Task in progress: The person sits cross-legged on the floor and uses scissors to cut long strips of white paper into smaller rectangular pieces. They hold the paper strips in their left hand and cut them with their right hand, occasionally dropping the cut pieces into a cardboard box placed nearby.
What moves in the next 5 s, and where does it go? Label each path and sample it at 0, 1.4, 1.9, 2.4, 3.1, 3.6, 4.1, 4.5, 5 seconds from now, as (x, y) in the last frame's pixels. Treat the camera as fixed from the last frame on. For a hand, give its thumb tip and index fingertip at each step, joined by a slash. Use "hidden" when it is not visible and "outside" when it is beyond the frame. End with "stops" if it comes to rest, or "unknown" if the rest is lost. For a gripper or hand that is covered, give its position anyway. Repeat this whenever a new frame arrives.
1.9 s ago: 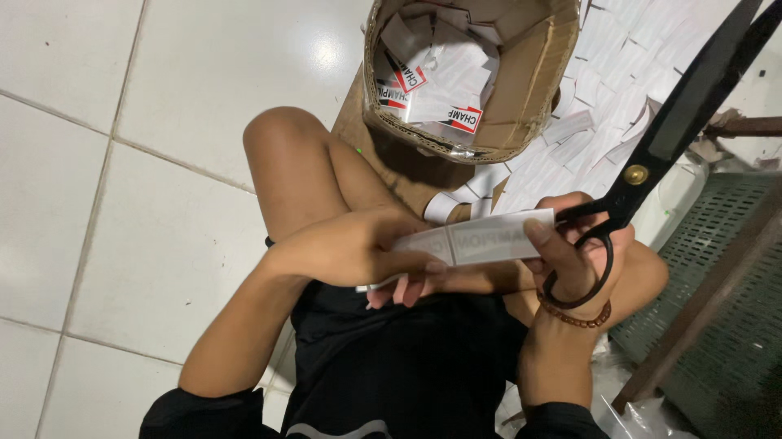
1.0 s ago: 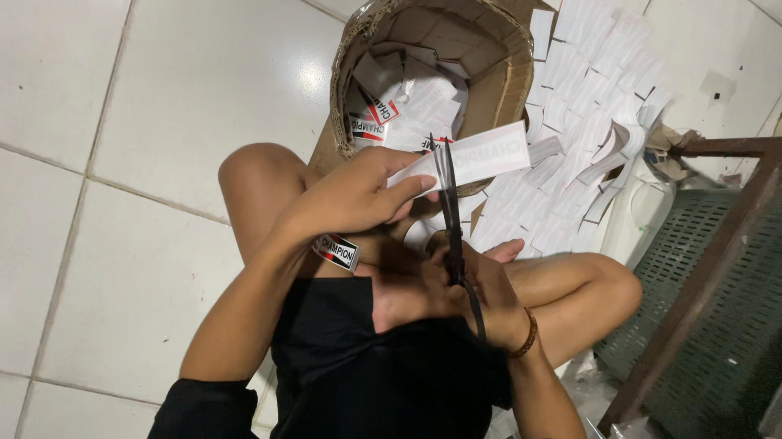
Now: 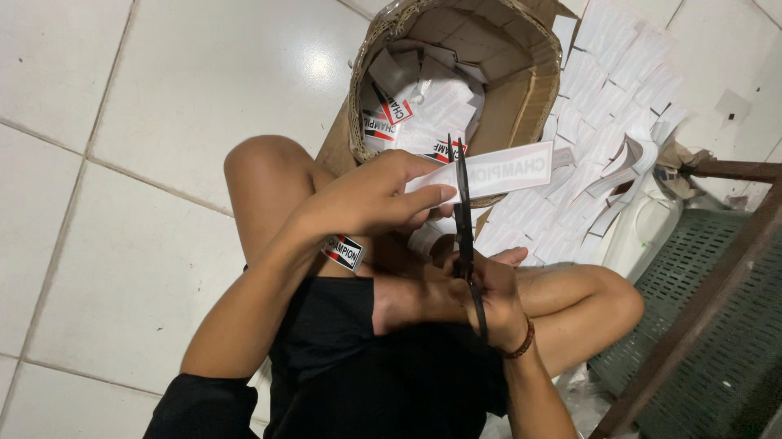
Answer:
large black scissors: (466, 227) (513, 212) (599, 196) (479, 249) (480, 238) (462, 225) (457, 222) (473, 220) (553, 186)
white Champion label strip: (445, 180) (449, 261) (445, 246) (445, 168) (456, 150) (450, 172) (446, 171) (432, 179) (455, 238)
left hand: (448, 201)/(438, 226) (466, 300)/(438, 304) (429, 263)/(406, 291) (438, 178)/(417, 215) (451, 163)/(430, 201) (447, 187)/(444, 212) (448, 188)/(437, 218) (448, 195)/(441, 227) (462, 278)/(444, 290)
right hand: (444, 283)/(443, 279) (463, 262)/(467, 265) (527, 240)/(528, 245) (471, 314)/(446, 281) (471, 301)/(446, 273) (443, 281)/(429, 264) (434, 269)/(435, 277) (444, 259)/(444, 268) (497, 231)/(498, 237)

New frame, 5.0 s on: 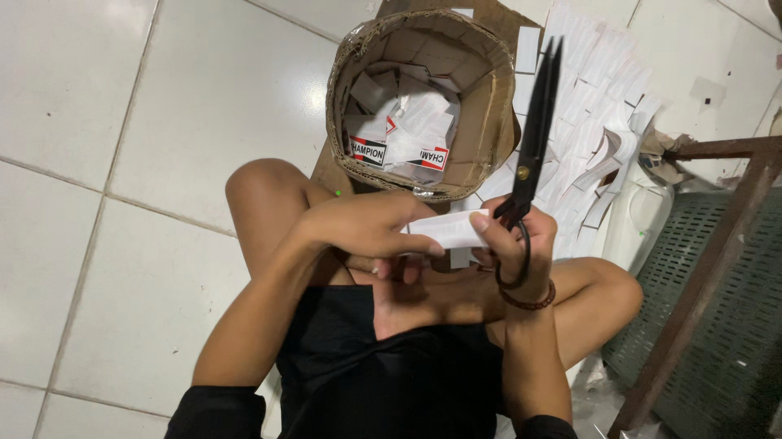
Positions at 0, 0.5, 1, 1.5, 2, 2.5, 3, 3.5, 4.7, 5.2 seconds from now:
large black scissors: (524, 174) (543, 184) (451, 231) (450, 222) (452, 225) (454, 229) (493, 184) (539, 164) (449, 219) (452, 221)
white Champion label strip: (437, 230) (426, 195) (424, 165) (423, 170) (424, 171) (415, 179) (424, 218) (437, 221) (453, 165) (426, 169)
left hand: (443, 263)/(430, 278) (422, 210)/(416, 235) (432, 186)/(410, 217) (439, 193)/(422, 223) (446, 196)/(422, 226) (448, 196)/(427, 223) (448, 234)/(442, 254) (418, 233)/(406, 256) (430, 186)/(406, 217) (439, 183)/(411, 213)
right hand: (478, 222)/(481, 229) (517, 226)/(497, 227) (444, 290)/(432, 265) (435, 279)/(428, 265) (427, 272)/(429, 272) (430, 270)/(437, 275) (461, 230)/(458, 230) (495, 211)/(502, 217) (433, 273)/(428, 266) (437, 267)/(443, 268)

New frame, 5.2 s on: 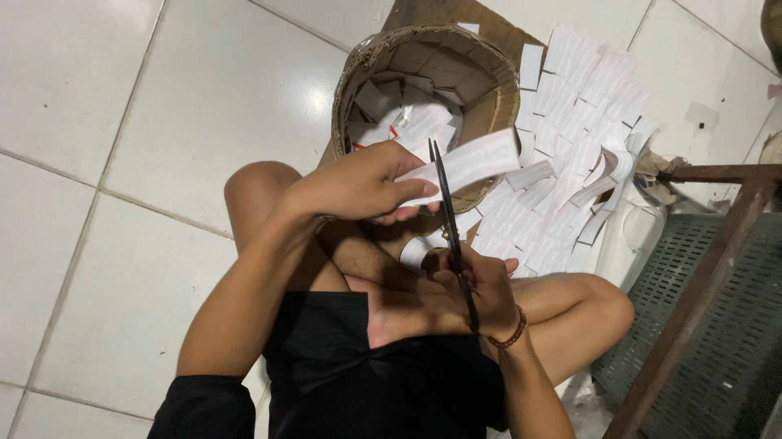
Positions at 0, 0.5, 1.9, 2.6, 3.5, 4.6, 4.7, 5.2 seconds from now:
large black scissors: (451, 232) (461, 229) (591, 242) (498, 224) (518, 272) stops
long white Champion label strip: (468, 221) (468, 221) (474, 165) (425, 282) (455, 307) (448, 294) (451, 306) (452, 274)
left hand: (442, 195)/(413, 224) (440, 201)/(414, 227) (486, 209)/(477, 182) (448, 293)/(449, 296) (435, 356)/(418, 306) (363, 261)/(369, 254) (373, 273)/(385, 269) (463, 260)/(486, 252)
right hand: (434, 277)/(440, 278) (439, 271)/(442, 277) (516, 253)/(506, 260) (470, 247)/(478, 242) (445, 300)/(436, 318) (450, 329)/(425, 347) (452, 329)/(424, 352) (510, 342)/(503, 331)

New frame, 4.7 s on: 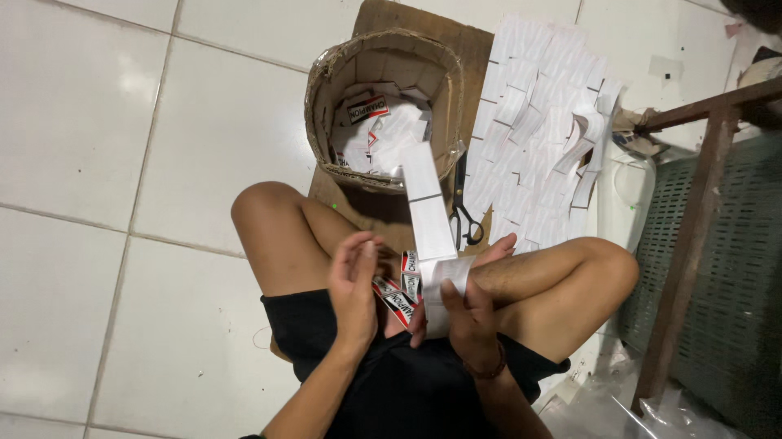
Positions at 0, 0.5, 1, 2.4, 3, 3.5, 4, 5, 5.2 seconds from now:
large black scissors: (458, 195) (458, 195) (458, 195) (458, 195) (458, 195) (458, 194) (478, 204) (365, 154) (365, 157)
long white Champion label strip: (440, 268) (427, 229) (495, 225) (487, 249) (437, 214) (389, 137) (390, 149) (393, 170) (393, 169)
left hand: (363, 249)/(375, 246) (423, 205)/(447, 200) (471, 242)/(487, 269) (490, 274)/(516, 272) (429, 239)/(420, 276) (396, 152)/(372, 183) (394, 162)/(386, 188) (400, 176)/(396, 198) (401, 175)/(399, 200)
right hand: (441, 285)/(423, 314) (491, 283)/(485, 275) (524, 204)/(534, 202) (522, 208)/(545, 168) (523, 192)/(525, 188) (456, 241)/(475, 226) (467, 269)/(465, 264) (440, 255)/(432, 247) (440, 259)/(433, 249)

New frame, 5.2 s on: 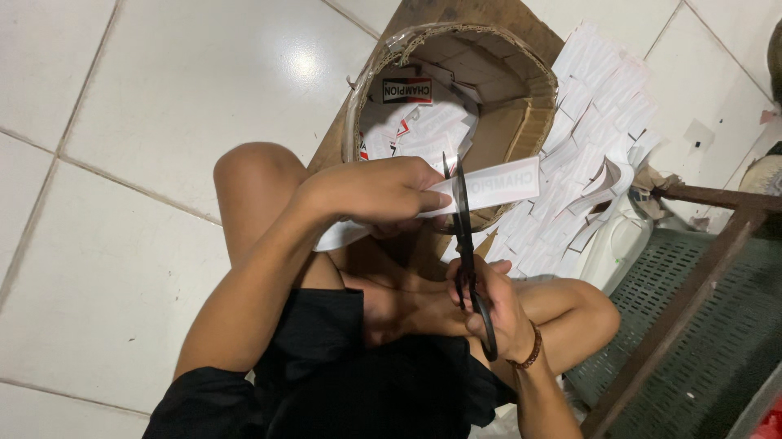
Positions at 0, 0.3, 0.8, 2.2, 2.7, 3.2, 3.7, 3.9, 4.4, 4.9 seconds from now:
large black scissors: (464, 238) (460, 240) (457, 240) (525, 254) (596, 333) outside (506, 270) (506, 276) (478, 255) (465, 249)
long white Champion label strip: (440, 198) (440, 198) (440, 196) (402, 231) (420, 286) (425, 221) (429, 176) (427, 165) (423, 182) (422, 185)
left hand: (448, 208)/(436, 235) (447, 208)/(436, 238) (447, 210)/(424, 234) (443, 239)/(410, 253) (454, 301)/(423, 320) (415, 242)/(392, 268) (430, 186)/(412, 214) (437, 179)/(427, 206) (433, 197)/(425, 221) (434, 199)/(426, 223)
right hand: (473, 326)/(452, 291) (473, 323)/(454, 291) (463, 298)/(458, 293) (469, 289)/(472, 280) (451, 285)/(457, 287) (500, 213)/(504, 216) (441, 315)/(447, 290) (452, 305)/(442, 293) (443, 292)/(429, 276) (437, 276)/(433, 276)

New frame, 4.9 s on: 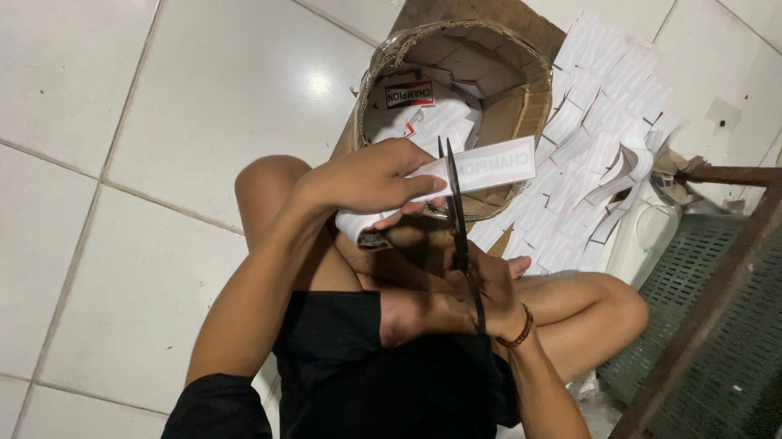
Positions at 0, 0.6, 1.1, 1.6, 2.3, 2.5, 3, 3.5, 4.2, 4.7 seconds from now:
large black scissors: (459, 229) (459, 229) (475, 224) (559, 181) (488, 243) (462, 244) (455, 225) (457, 225) (455, 224) (493, 209)
long white Champion label strip: (425, 180) (412, 189) (406, 195) (443, 243) (444, 164) (444, 172) (434, 173) (433, 174) (426, 175) (426, 186)
left hand: (438, 192)/(432, 216) (439, 196)/(435, 216) (439, 198)/(433, 220) (453, 270)/(431, 290) (433, 181)/(409, 211) (430, 185)/(406, 213) (436, 185)/(424, 209) (437, 186)/(429, 210) (436, 188)/(423, 212) (438, 201)/(423, 229)
right hand: (450, 271)/(447, 272) (449, 272)/(449, 275) (455, 269)/(456, 276) (497, 226)/(506, 237) (474, 295)/(459, 272) (454, 293)/(441, 280) (452, 272)/(438, 270) (446, 277)/(441, 277) (447, 268)/(447, 274) (469, 253)/(462, 268)

